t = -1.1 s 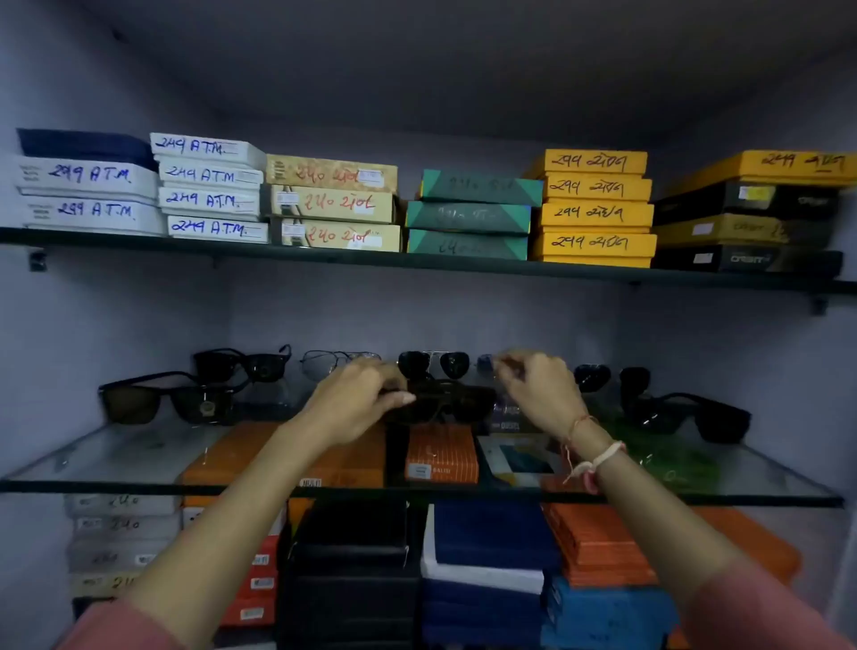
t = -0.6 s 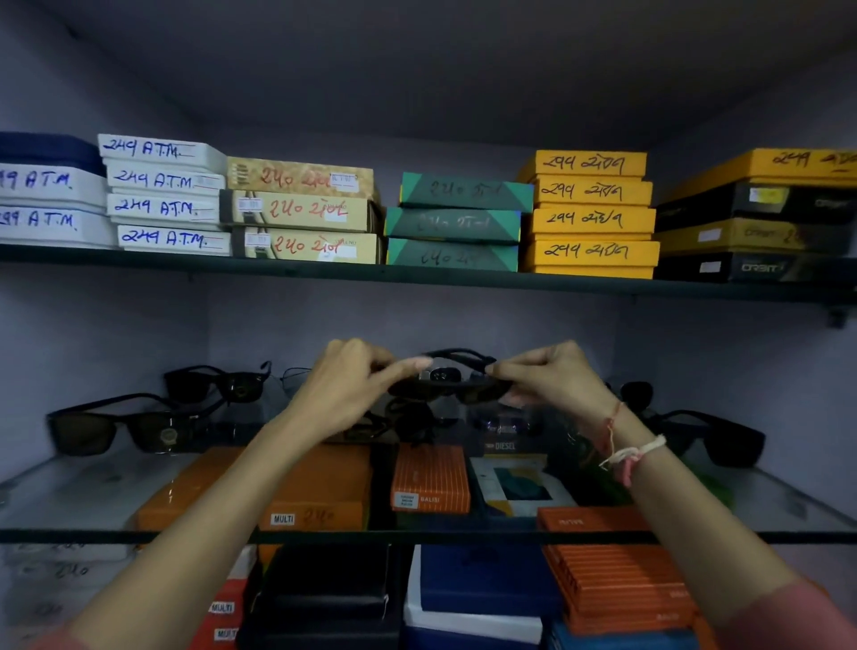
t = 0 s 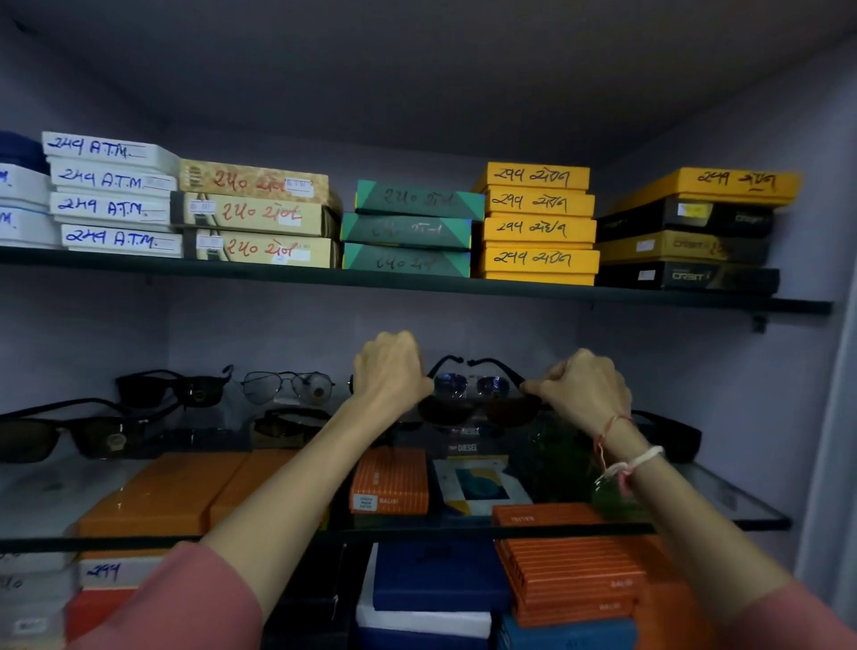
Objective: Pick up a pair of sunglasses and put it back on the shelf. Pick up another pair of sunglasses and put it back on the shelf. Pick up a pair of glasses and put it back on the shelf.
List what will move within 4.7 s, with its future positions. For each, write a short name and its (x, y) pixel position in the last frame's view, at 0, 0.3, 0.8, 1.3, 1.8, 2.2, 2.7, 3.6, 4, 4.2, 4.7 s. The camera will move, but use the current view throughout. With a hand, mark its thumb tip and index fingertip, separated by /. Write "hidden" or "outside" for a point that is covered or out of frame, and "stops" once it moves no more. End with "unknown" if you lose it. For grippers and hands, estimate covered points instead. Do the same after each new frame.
dark sunglasses with brownish lenses: (477, 407) (517, 427) (527, 429) (499, 426) stops
black sunglasses: hidden hidden hidden (376, 420) (342, 411) (362, 398) (388, 403) (399, 432) (399, 432) (399, 432) hidden
dark-framed glasses with brown tint: (295, 426) (295, 426) (295, 426) (295, 426) (295, 426) (295, 426) (295, 426) (280, 434) (278, 416) (264, 397) (273, 417)
left hand: (426, 379)/(412, 372) (453, 395)/(447, 401) (477, 402)/(456, 413) (368, 413)/(351, 414) (299, 353)/(304, 353) (331, 390)/(322, 378) (329, 368)/(306, 377) (317, 398)/(276, 397) (254, 409)/(251, 392) (228, 398)/(241, 384) (193, 395)/(176, 401)
right hand: (518, 381)/(535, 391) (554, 394)/(571, 410) (543, 408)/(576, 413) (397, 395)/(423, 419) (364, 399)/(372, 398) (389, 375)/(398, 383) (426, 372)/(437, 377) (434, 377)/(432, 378) (368, 371)/(359, 369) (270, 388)/(287, 375) (279, 374)/(288, 367)

